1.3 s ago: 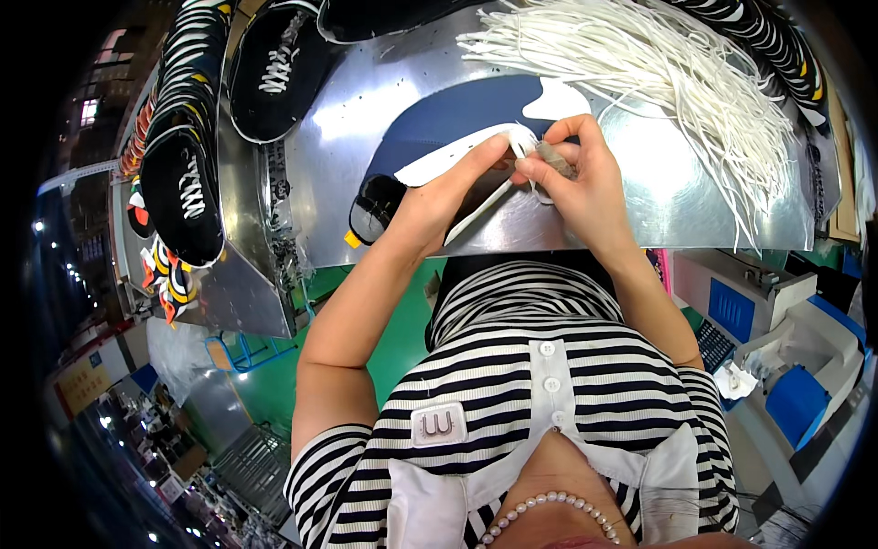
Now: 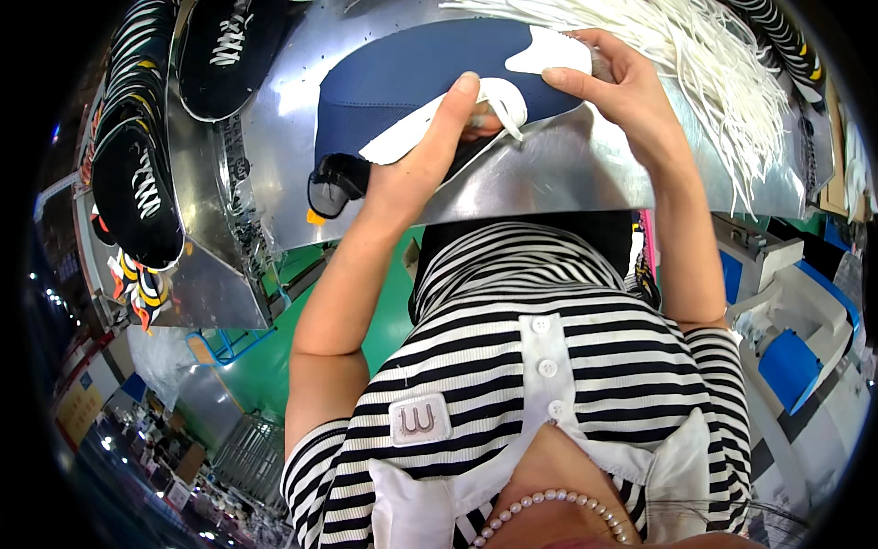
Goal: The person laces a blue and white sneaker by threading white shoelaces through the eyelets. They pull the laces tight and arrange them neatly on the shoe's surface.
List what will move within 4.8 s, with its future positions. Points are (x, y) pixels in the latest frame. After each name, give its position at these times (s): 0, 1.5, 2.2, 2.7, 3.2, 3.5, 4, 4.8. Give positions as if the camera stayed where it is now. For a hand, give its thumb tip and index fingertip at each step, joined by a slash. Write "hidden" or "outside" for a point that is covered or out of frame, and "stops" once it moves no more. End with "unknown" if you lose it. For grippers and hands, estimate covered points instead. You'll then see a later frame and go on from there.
blue and white sneaker upper: (439, 110) outside (485, 89) (486, 96) (486, 110) (480, 106) (494, 105) (482, 116)
white shoelace: (508, 121) (444, 29) (590, 199) (545, 66) (549, 117) (536, 122) (536, 117) (541, 177)
lacing hook tool: (599, 65) (561, 99) (656, 225) (602, 21) (604, 132) (575, 138) (596, 118) (627, 89)
left hand: (472, 96)/(482, 97) (388, 91)/(373, 63) (491, 129)/(490, 104) (540, 128)/(511, 111) (530, 100)/(495, 107) (529, 96)/(500, 102) (530, 132)/(541, 110) (532, 137)/(525, 142)
right hand: (556, 69)/(570, 34) (534, 113)/(530, 89) (626, 230)/(622, 217) (560, 12)/(591, 43) (595, 131)/(590, 112) (565, 137)/(573, 132) (542, 123)/(554, 120) (583, 83)/(607, 72)

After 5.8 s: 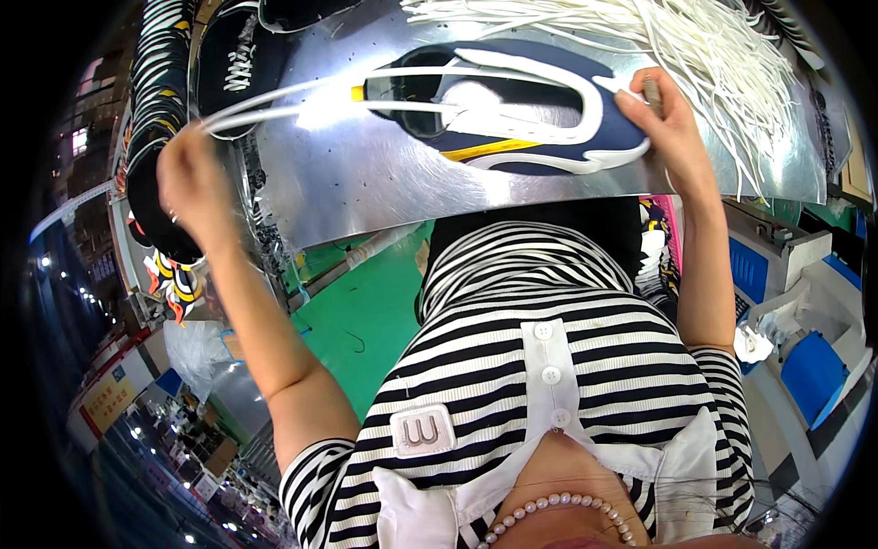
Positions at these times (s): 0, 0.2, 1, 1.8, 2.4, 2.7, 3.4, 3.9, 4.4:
blue and white sneaker upper: (508, 107) (505, 96) (503, 114) (507, 104) (503, 111) (512, 126) (501, 121) (501, 111) (492, 124)
white shoelace: (350, 91) (535, 142) (568, 131) (567, 147) (560, 140) (571, 133) (544, 130) (530, 111) (532, 164)
lacing hook tool: (652, 93) (627, 80) (591, 81) (580, 103) (560, 54) (558, 56) (578, 147) (555, 140) (532, 134)
left hand: (210, 129)/(210, 124) (449, 99)/(447, 94) (518, 70)/(514, 100) (535, 101)/(523, 98) (541, 111)/(529, 87) (449, 95)/(471, 78) (522, 149)/(492, 129) (527, 159)/(510, 143) (516, 177)/(510, 169)
right hand: (617, 94)/(628, 91) (603, 84)/(621, 84) (560, 81)/(559, 64) (573, 105)/(578, 101) (563, 62)/(554, 54) (560, 62)/(560, 50) (575, 155)/(576, 134) (532, 148)/(546, 137) (531, 143)/(522, 129)

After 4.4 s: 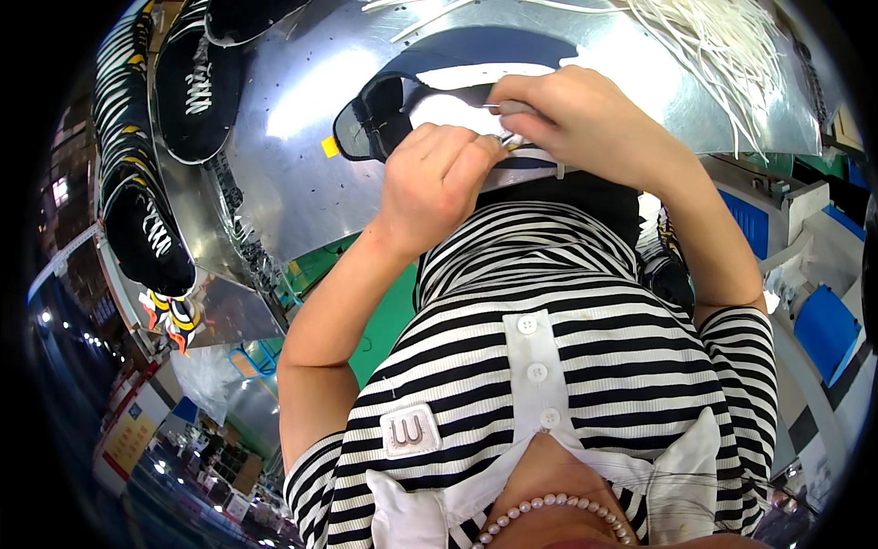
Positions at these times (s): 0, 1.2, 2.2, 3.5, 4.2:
blue and white sneaker upper: (466, 103) (459, 115) (465, 75) (455, 65) (467, 62)
white shoelace: (514, 140) (515, 132) (511, 71) (510, 58) (528, 56)
lacing hook tool: (510, 108) (540, 105) (580, 114) (550, 51) (562, 107)
left hand: (499, 155)/(492, 149) (477, 107)/(443, 74) (491, 131)/(440, 69) (505, 93)/(477, 69) (512, 96)/(486, 82)
right hand: (511, 118)/(499, 105) (525, 111)/(533, 98) (552, 122)/(559, 106) (518, 54)/(520, 41) (551, 108)/(560, 102)

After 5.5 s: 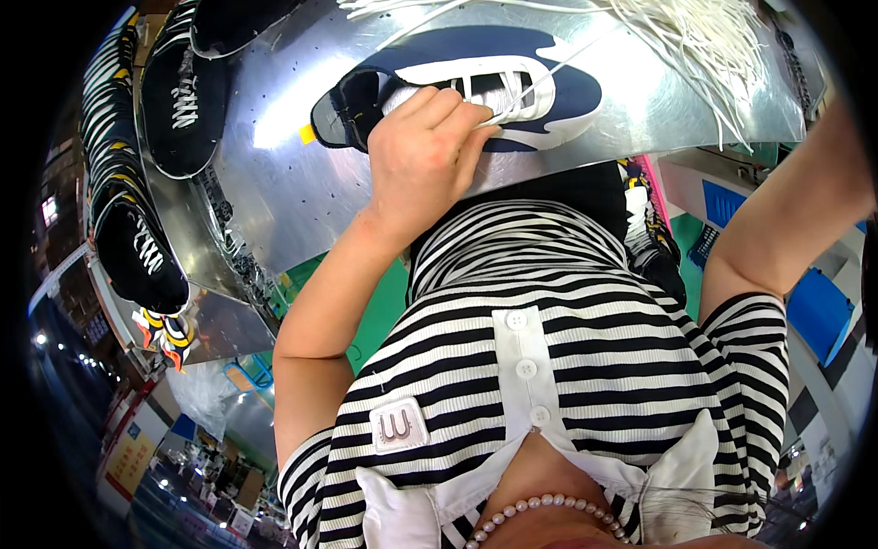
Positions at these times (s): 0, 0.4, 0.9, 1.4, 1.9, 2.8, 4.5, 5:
blue and white sneaker upper: (460, 93) (441, 98) (447, 94) (438, 96) (447, 98) (455, 83) (449, 85) (467, 87)
white shoelace: (521, 91) (480, 89) (490, 91) (475, 116) (490, 97) (475, 76) (479, 71) (499, 82)
lacing hook tool: hidden (508, 35) (533, 74) (540, 63) (547, 53) (498, 142) (525, 119) (534, 115)
left hand: (488, 129)/(481, 116) (466, 77)/(411, 53) (478, 85)/(434, 58) (450, 99)/(429, 69) (461, 94)/(417, 49) (446, 53)/(419, 41) (480, 115)/(455, 96) (479, 130)/(477, 101)
right hand: outside (478, 61)/(477, 54) (514, 72)/(519, 65) (472, 83)/(482, 73) (524, 51)/(519, 36) (480, 156)/(472, 142) (511, 125)/(521, 120) (531, 125)/(532, 122)

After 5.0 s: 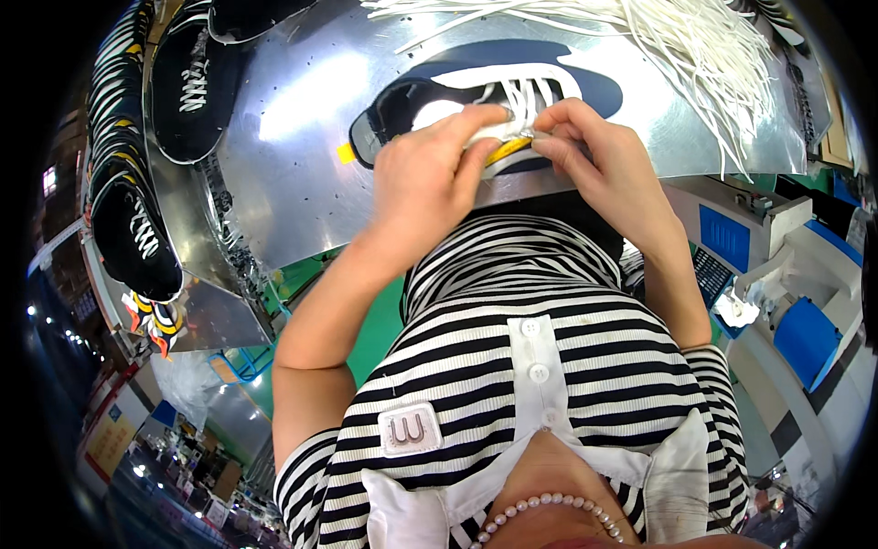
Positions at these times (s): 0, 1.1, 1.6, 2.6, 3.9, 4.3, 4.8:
blue and white sneaker upper: (487, 103) (521, 150) (486, 127) (427, 125) (192, 73) stops
white shoelace: (521, 104) (542, 147) (508, 130) (439, 142) (190, 78) stops
lacing hook tool: (549, 137) (593, 62) (585, 106) (530, 90) (427, 72) (467, 63) (480, 85)
blue and white sneaker upper: hidden hidden hidden hidden outside (253, 124) (338, 134)
left hand: (493, 147)/(495, 118) (479, 165)/(478, 154) (514, 147)/(498, 128) (451, 151)/(437, 126) (254, 27)/(232, 26) (286, 148)/(258, 104) (463, 165)/(470, 133)
right hand: (545, 147)/(545, 144) (591, 68)/(590, 65) (598, 85)/(579, 83) (518, 94)/(527, 82) (428, 82)/(425, 67) (474, 67)/(470, 55) (488, 85)/(489, 77)

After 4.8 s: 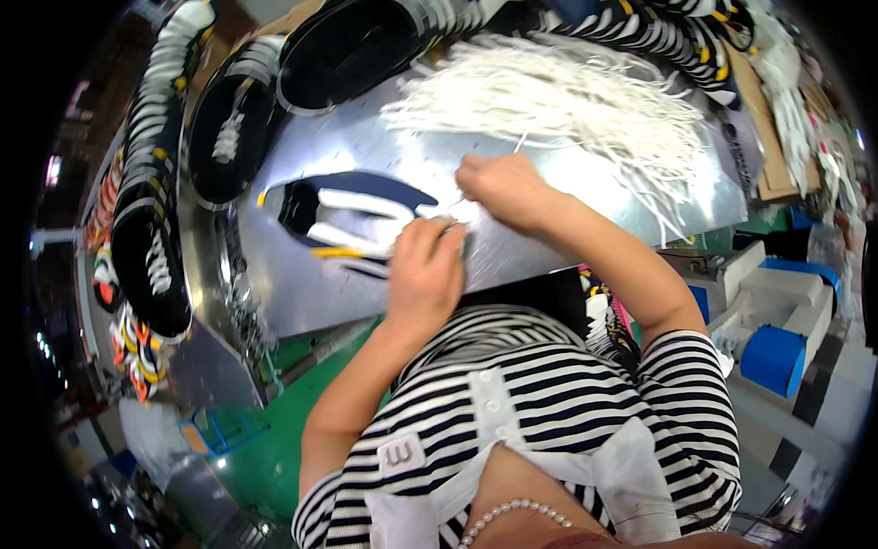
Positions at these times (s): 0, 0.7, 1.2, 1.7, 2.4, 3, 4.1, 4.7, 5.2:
lacing hook tool: (466, 192) (449, 202) (474, 196) (470, 208) (495, 166) (514, 135) (516, 194) (512, 206) (509, 215)
blue and white sneaker upper: (359, 222) (376, 249) (395, 205) (396, 220) (398, 231) (403, 208) (429, 201) (434, 202) (435, 197)
white shoelace: (519, 145) (427, 210) (460, 229) (448, 231) (456, 242) (487, 238) (495, 228) (478, 171) (473, 167)
left hand: (453, 255)/(461, 230) (379, 219)/(387, 248) (426, 196)/(449, 194) (427, 203)/(437, 199) (444, 210)/(440, 196) (424, 248)/(416, 224) (457, 220)/(451, 202) (471, 195)/(455, 194) (469, 182)/(451, 187)
right hand: (472, 192)/(473, 186) (424, 207)/(418, 208) (449, 202)/(445, 208) (468, 211)/(461, 202) (447, 194)/(449, 176) (486, 142)/(493, 139) (490, 201)/(488, 197) (504, 127)/(501, 123) (502, 217)/(505, 213)

